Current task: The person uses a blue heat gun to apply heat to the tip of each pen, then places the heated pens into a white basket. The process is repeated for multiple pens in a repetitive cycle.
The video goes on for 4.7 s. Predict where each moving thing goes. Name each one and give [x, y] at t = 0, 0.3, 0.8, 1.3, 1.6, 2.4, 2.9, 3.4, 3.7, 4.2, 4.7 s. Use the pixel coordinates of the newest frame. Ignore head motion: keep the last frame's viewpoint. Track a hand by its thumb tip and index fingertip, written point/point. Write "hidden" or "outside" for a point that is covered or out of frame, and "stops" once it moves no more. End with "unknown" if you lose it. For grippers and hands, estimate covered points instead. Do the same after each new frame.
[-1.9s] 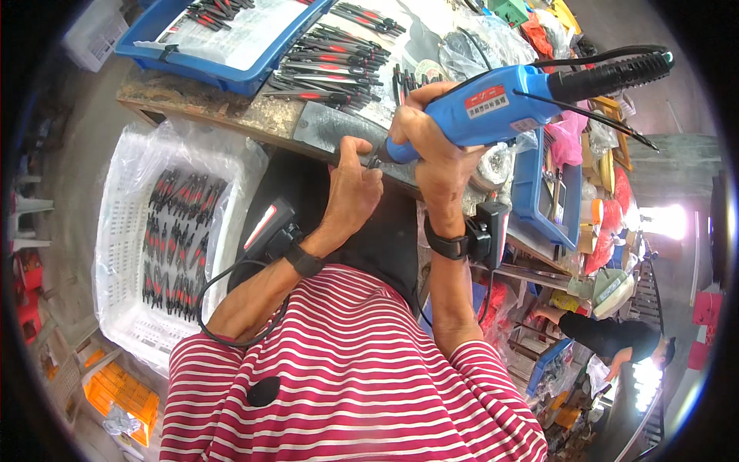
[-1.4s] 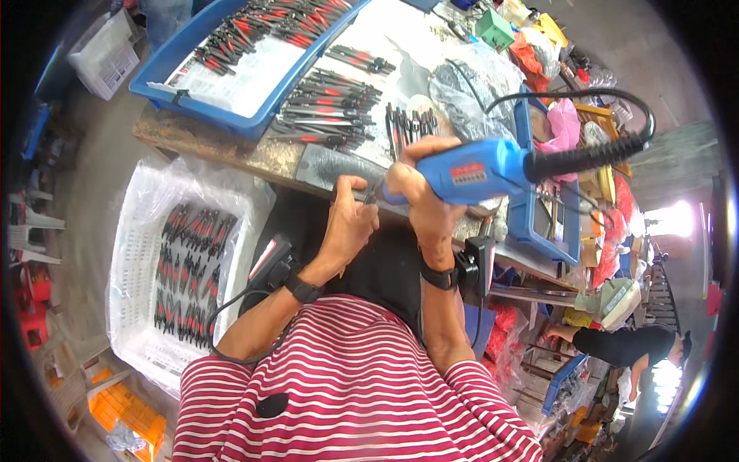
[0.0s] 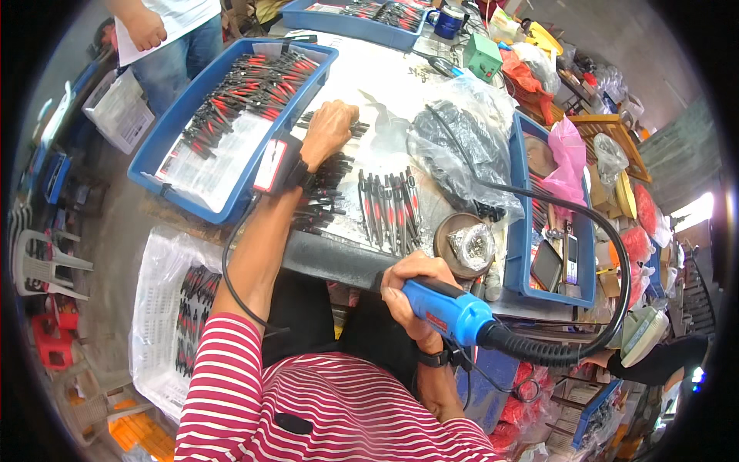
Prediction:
blue corded electric tool: [446, 311] [448, 313] [455, 306] [454, 289] [455, 285] [463, 281] [448, 259] [433, 255] stops
black and red compass pen: hidden [359, 128] [341, 96] [326, 287] [337, 296] [339, 297] [339, 293] [339, 290] [340, 289] [340, 288] [343, 282]
left hand: [340, 125]/[352, 119] [344, 127]/[353, 125] [343, 101]/[342, 90] [339, 267]/[344, 260] [349, 282]/[351, 272] [350, 280]/[343, 260] stops
right hand: [379, 287]/[399, 271] [385, 288]/[403, 271] [395, 283]/[414, 271] [400, 272]/[417, 256] [400, 269]/[418, 257] [390, 266]/[414, 246] [368, 250]/[387, 232] [363, 250]/[374, 230] [364, 247]/[375, 229] [348, 258]/[363, 239] [357, 248]/[366, 231]

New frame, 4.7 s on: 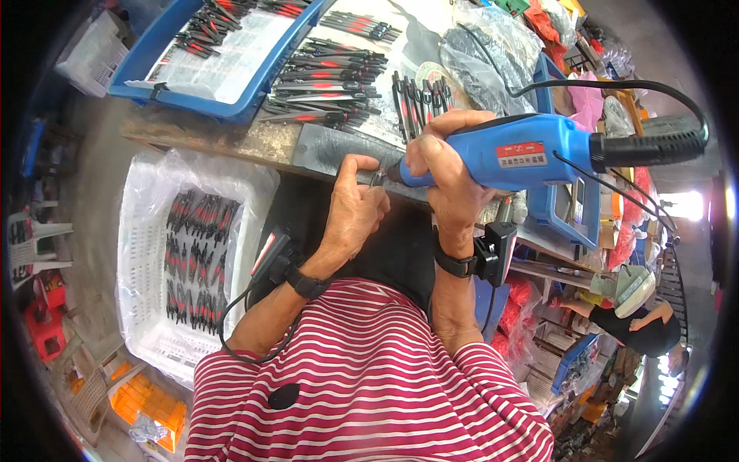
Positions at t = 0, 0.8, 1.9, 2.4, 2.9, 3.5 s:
blue corded electric tool: [510, 152] [498, 142] [498, 139] [494, 134] [467, 120] [512, 169]
right hand: [427, 142]/[438, 123] [411, 139]/[430, 128] [404, 136]/[421, 124] [395, 137]/[404, 127] [387, 139]/[395, 126] [430, 157]/[450, 137]

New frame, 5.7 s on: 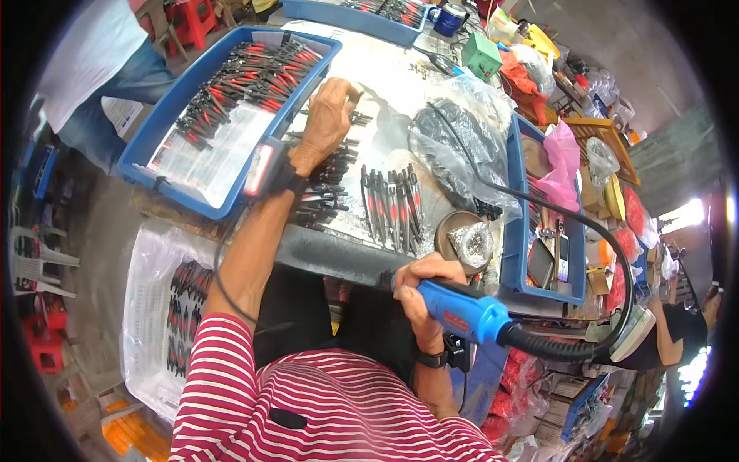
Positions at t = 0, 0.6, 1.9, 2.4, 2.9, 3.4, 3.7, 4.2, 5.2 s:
blue corded electric tool: [457, 310] [469, 281] [446, 258] [439, 241] [444, 246] [441, 252] [431, 244] stops
black and red compass pen: [352, 98] [320, 290] [339, 278] stops
left hand: [349, 106]/[354, 97] [330, 265]/[331, 253] [347, 277]/[342, 260] stops
right hand: [396, 288]/[421, 270] [413, 263]/[431, 246] [376, 246]/[384, 223] [365, 240]/[371, 222] [371, 242]/[370, 234] [364, 242]/[376, 220] [358, 246]/[366, 233] [359, 247]/[371, 233] [354, 252]/[360, 226]

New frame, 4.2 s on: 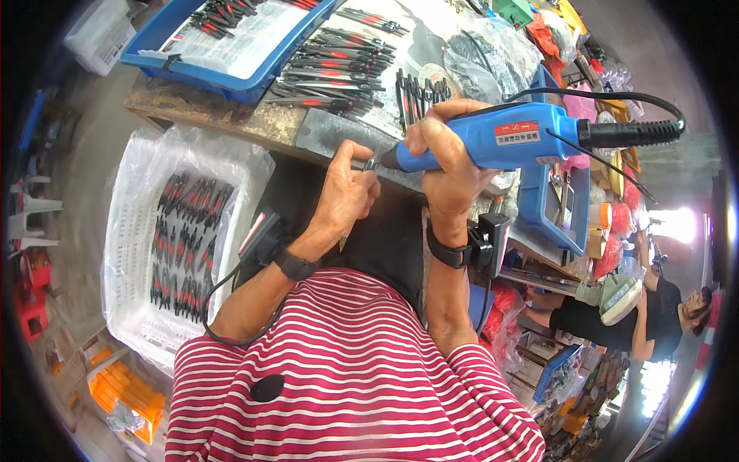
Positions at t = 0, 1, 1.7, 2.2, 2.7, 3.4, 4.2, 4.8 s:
blue corded electric tool: [506, 136] [505, 131] [496, 124] [470, 99] [503, 153] [504, 195] [512, 212] [512, 216]
black and red compass pen: [363, 181] [365, 176] [368, 171] [369, 170] [361, 176] [392, 38] hidden hidden
black and red compass pen: hidden hidden hidden hidden hidden hidden [387, 36] [403, 10]
left hand: [374, 177]/[370, 159] [375, 176]/[372, 160] [370, 179]/[367, 158] [371, 176]/[365, 152] [371, 176]/[365, 152] [379, 35]/[393, 33] [376, 27]/[388, 29] [393, 12]/[400, 7]
right hand: [424, 121]/[438, 110] [418, 125]/[429, 100] [407, 121]/[414, 105] [394, 113]/[396, 115] [429, 140]/[444, 118] [444, 171]/[467, 153] [448, 185]/[474, 167] [450, 185]/[475, 164]

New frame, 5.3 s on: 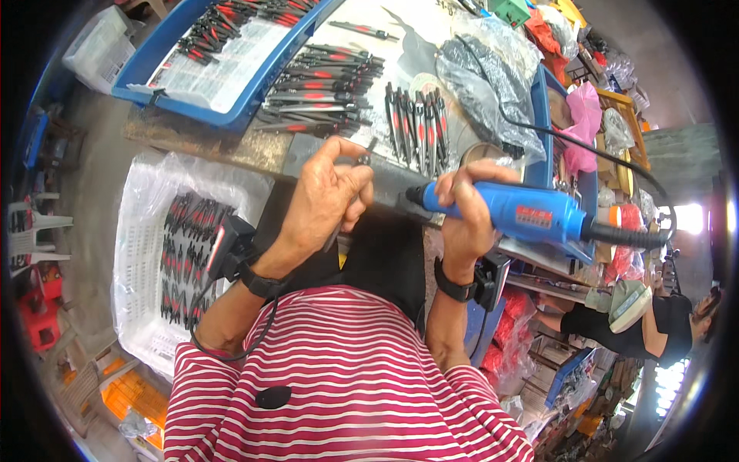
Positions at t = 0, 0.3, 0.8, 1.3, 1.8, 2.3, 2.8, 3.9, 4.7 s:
blue corded electric tool: [520, 211] [527, 196] [518, 179] [513, 174] [508, 171] [503, 175] [494, 158] [501, 167] [476, 121]
black and red compass pen: [350, 194] [358, 211] [364, 205] [365, 202] [364, 200] [367, 195] stops
left hand: [372, 169]/[367, 157] [369, 201]/[368, 180] stops
right hand: [462, 185]/[482, 166] [457, 172]/[472, 145] [438, 155]/[449, 133] [432, 155]/[443, 129] [421, 160]/[426, 133] [414, 159]/[420, 132] [403, 155]/[416, 135] [407, 155]/[424, 129] [395, 128]/[399, 119]

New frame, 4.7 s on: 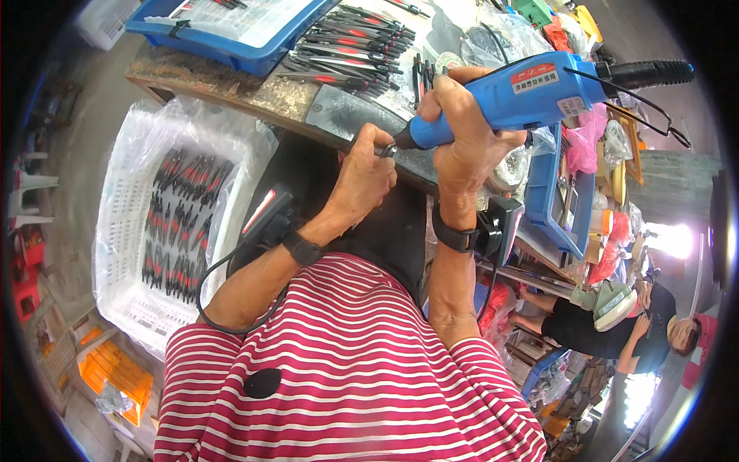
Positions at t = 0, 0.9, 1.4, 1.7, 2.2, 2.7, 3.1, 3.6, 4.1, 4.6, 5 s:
blue corded electric tool: [522, 95] [522, 111] [505, 104] [503, 123] [541, 172] [524, 193] [517, 207] [528, 217] [533, 214] [535, 194] [549, 175]
black and red compass pen: [383, 156] [387, 158] [388, 155] [385, 155] [378, 162] [401, 31] hidden hidden hidden hidden hidden
black and red compass pen: [401, 5] [401, 5] [401, 5] [401, 5] [401, 5] [401, 5] [401, 5] [400, 3] outside [428, 67] [379, 157]
left hand: [391, 163]/[390, 147] [391, 170]/[383, 147] [390, 165]/[384, 142] [387, 166]/[382, 142] [392, 158]/[386, 142] [406, 35]/[400, 32] [396, 19]/[409, 24] [403, 6]/[410, 6] [416, 2]/outside [437, 83]/[428, 68] [385, 165]/[383, 143]
right hand: [446, 86]/[449, 80] [431, 103]/[442, 83] [426, 102]/[433, 92] [420, 107]/[433, 97] [480, 142]/[495, 124] [469, 161]/[487, 150] [460, 175]/[487, 158] [469, 181]/[496, 164] [474, 182]/[498, 164] [486, 163]/[503, 151] [496, 144]/[515, 127]

